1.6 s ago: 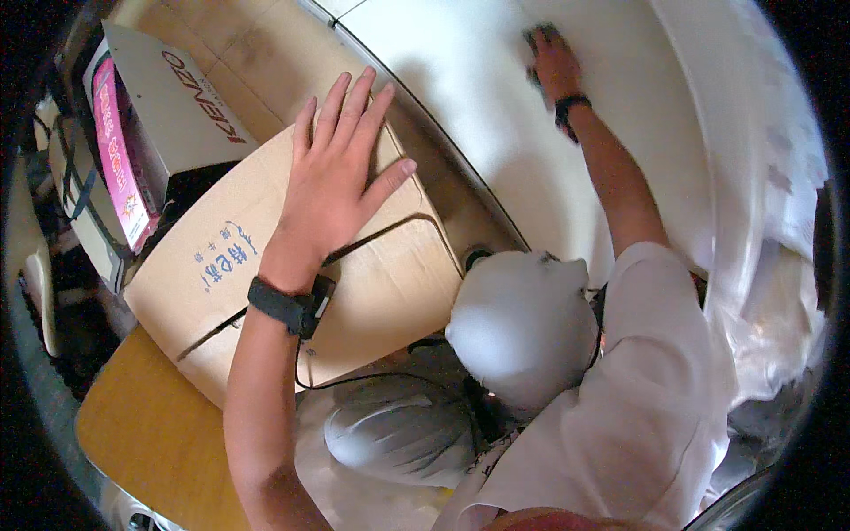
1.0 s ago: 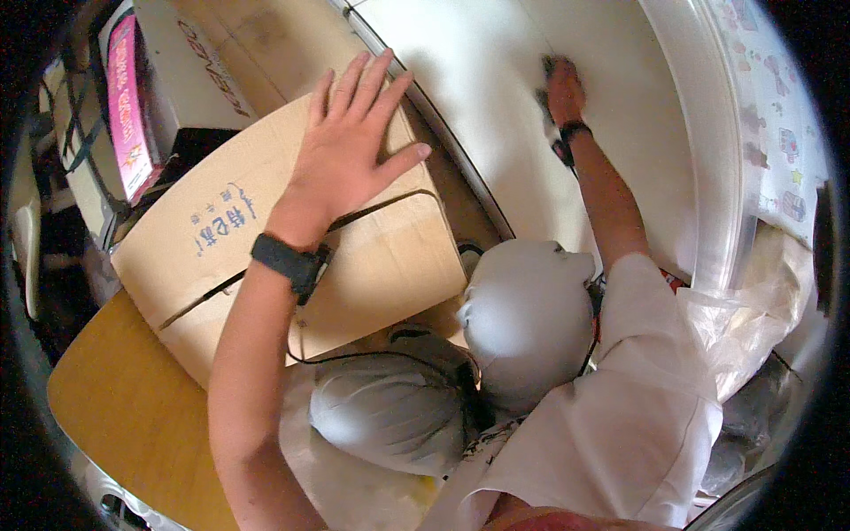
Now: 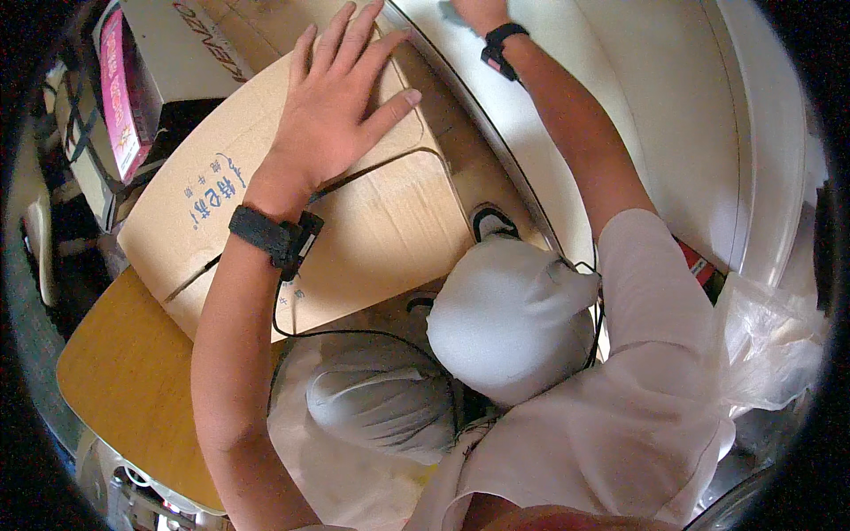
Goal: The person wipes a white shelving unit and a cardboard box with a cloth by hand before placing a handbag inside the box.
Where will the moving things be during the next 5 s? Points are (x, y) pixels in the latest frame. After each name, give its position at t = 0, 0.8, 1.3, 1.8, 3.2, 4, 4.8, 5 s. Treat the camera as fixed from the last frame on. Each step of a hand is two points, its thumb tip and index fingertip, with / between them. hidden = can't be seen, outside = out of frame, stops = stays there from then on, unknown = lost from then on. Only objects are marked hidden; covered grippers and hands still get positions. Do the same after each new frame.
grey-green cleaning cloth: (453, 12) (613, 140) (511, 59) (509, 58) (509, 57) (510, 52) (517, 55) (508, 63)
left hand: (419, 92)/(417, 28) (416, 91)/(400, 33) (421, 91)/(399, 32) (420, 93)/(407, 35) (419, 94)/(412, 35) (324, 233)/(305, 142) (317, 249)/(298, 188) (316, 257)/(299, 195)
right hand: outside (613, 129)/(626, 121) (506, 53)/(512, 34) (505, 57)/(511, 36) (507, 60)/(513, 36) (506, 60)/(511, 35) (511, 58)/(516, 36) (498, 59)/(511, 43)

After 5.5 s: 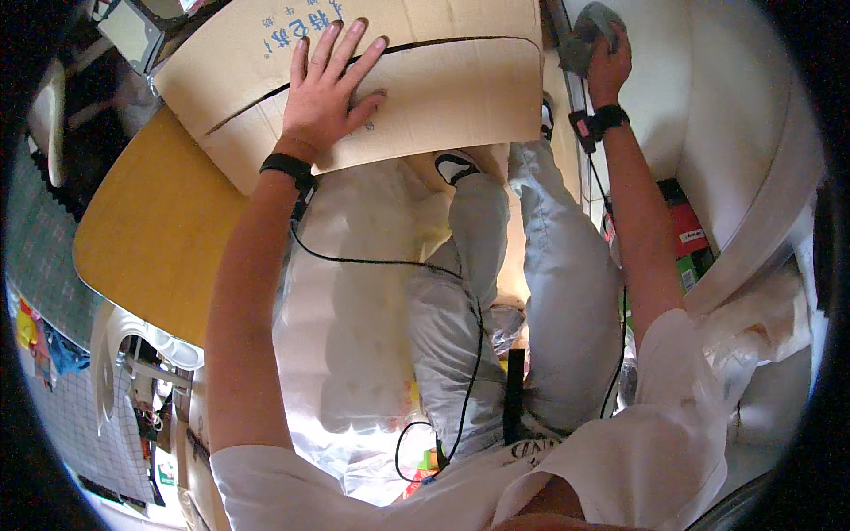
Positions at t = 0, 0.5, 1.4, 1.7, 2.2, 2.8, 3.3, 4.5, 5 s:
grey-green cleaning cloth: (587, 36) (580, 94) (784, 378) stops
brown cardboard box with blue Chinese lettering: (359, 66) (359, 66) (359, 66) (359, 66) (369, 61) (365, 61) (424, 77) (379, 71) (385, 67)
left hand: (380, 91)/(385, 37) (387, 79)/(385, 28) (344, 174)/(332, 123) (368, 163)/(355, 119) (355, 141)/(331, 102) (278, 140)/(270, 116) (319, 132)/(317, 130) (248, 151)/(236, 143) (239, 103)/(244, 91)
right hand: (602, 30)/(611, 19) (599, 99)/(608, 85) (708, 381)/(743, 375) (544, 234)/(552, 199) (524, 82)/(549, 49) (527, 67)/(545, 57) (601, 63)/(616, 69) (556, 83)/(562, 84) (557, 84)/(568, 84)

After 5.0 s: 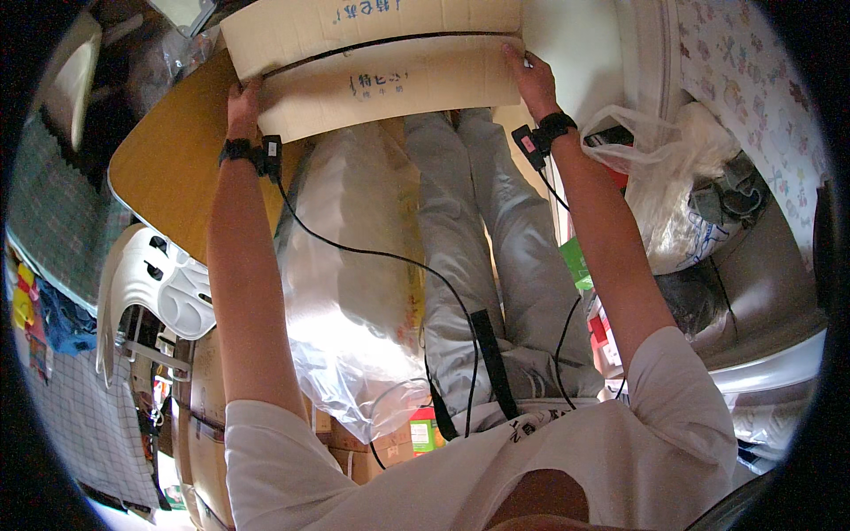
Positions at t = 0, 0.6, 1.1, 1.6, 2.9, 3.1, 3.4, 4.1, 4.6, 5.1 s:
brown cardboard box with blue Chinese lettering: (377, 48) (366, 49) (393, 49) (391, 47) (437, 112) (485, 121) (488, 114) (542, 102) (529, 87) (571, 83)
left hand: (258, 78)/(261, 70) (241, 67)/(232, 32) (329, 33)/outside (298, 39)/outside (305, 122)/(351, 69) (327, 130)/(393, 84) (341, 105)/(411, 65) (479, 20)/(530, 14) outside outside
right hand: (504, 47)/(515, 50) (497, 45)/(505, 47) (511, 55)/(513, 57) (508, 64)/(520, 55) (517, 148)/(519, 137) (539, 172)/(539, 162) (529, 175)/(528, 167) (526, 171)/(521, 167) (535, 151)/(534, 146) (585, 130)/(618, 126)

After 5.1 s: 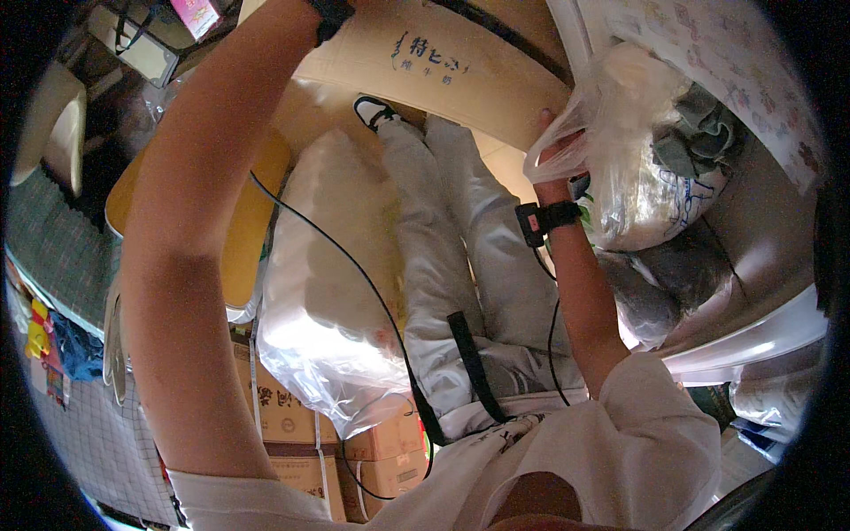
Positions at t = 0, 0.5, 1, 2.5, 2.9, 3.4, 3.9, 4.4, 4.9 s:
brown cardboard box with blue Chinese lettering: (445, 53) (422, 57) (461, 44) (528, 73) (541, 57) (502, 39) stops
slim pink box: (195, 16) (195, 16) (195, 16) (195, 16) (195, 16) (195, 16) (171, 32) (309, 10) (548, 103)
left hand: outside (284, 14)/outside outside (503, 9)/outside (518, 26)/outside (396, 9)/outside (195, 25)/(163, 38) (327, 39)/(331, 33) (535, 132)/(534, 119)
right hand: (537, 109)/(575, 99) (532, 114)/(569, 107) (546, 139)/(566, 116) (549, 169)/(561, 158) (558, 169)/(562, 160) (594, 180)/(584, 174) (547, 176)/(557, 163) (571, 167)/(585, 162) (547, 160)/(559, 165)

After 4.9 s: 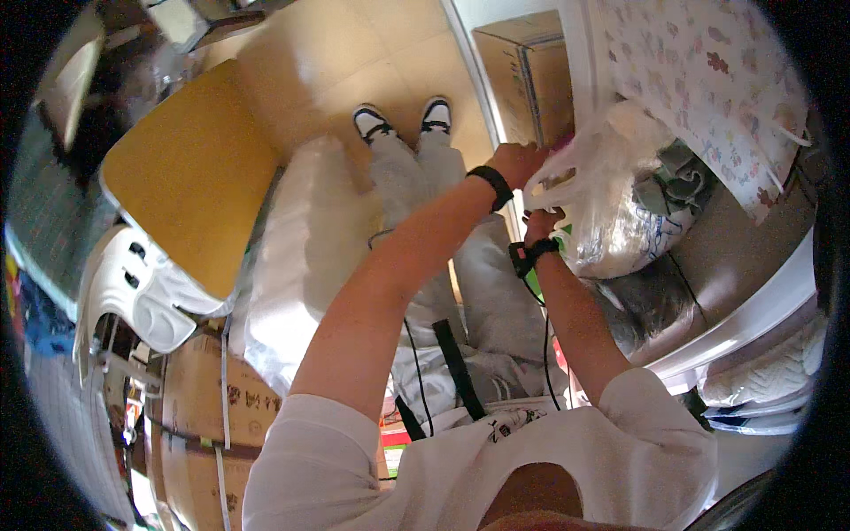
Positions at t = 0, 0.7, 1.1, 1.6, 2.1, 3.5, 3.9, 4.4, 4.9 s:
slim pink box: (558, 143) (571, 165) (578, 177) stops
white KENZO bag with black handles: (228, 13) (228, 13) outside outside outside outside outside outside outside
left hand: (539, 167)/(540, 155) (282, 51)/(300, 36) outside outside (288, 4)/(282, 10) outside/(349, 21) outside/(390, 6) (473, 13)/(459, 19) (508, 1)/(494, 4)
right hand: (539, 194)/(549, 200) (457, 103)/(454, 100) outside outside outside outside/(509, 25) outside/(522, 38) (536, 69)/(542, 85) (535, 60)/(532, 95)

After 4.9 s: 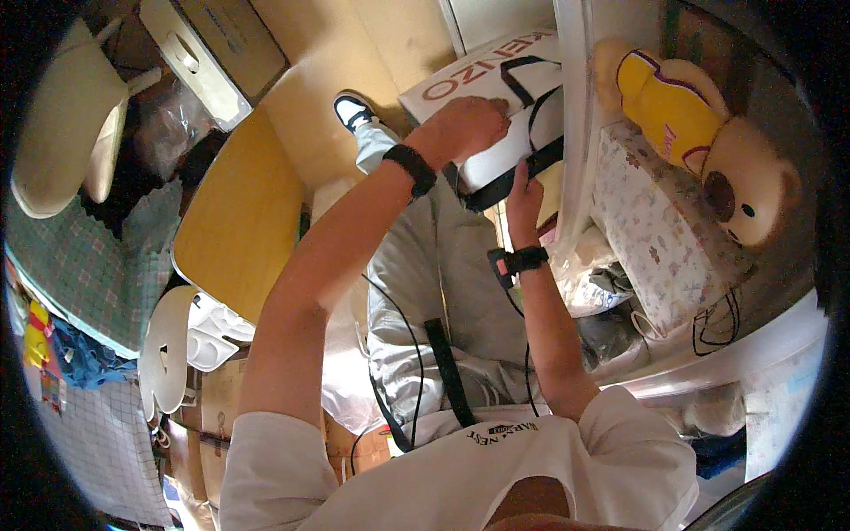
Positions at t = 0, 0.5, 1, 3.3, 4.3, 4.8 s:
white KENZO bag with black handles: (498, 113) (506, 120) (512, 123) (534, 114) (520, 108) (522, 93)
left hand: (506, 127)/(494, 123) (514, 133)/(509, 130) (523, 138)/(515, 135) (562, 39)/(560, 31) (509, 84)/(508, 64) (522, 62)/(511, 40)
right hand: (521, 161)/(514, 186) (529, 165)/(516, 178) (527, 172)/(519, 178) (503, 172)/(504, 155) (490, 208)/(493, 193) (513, 207)/(517, 187)

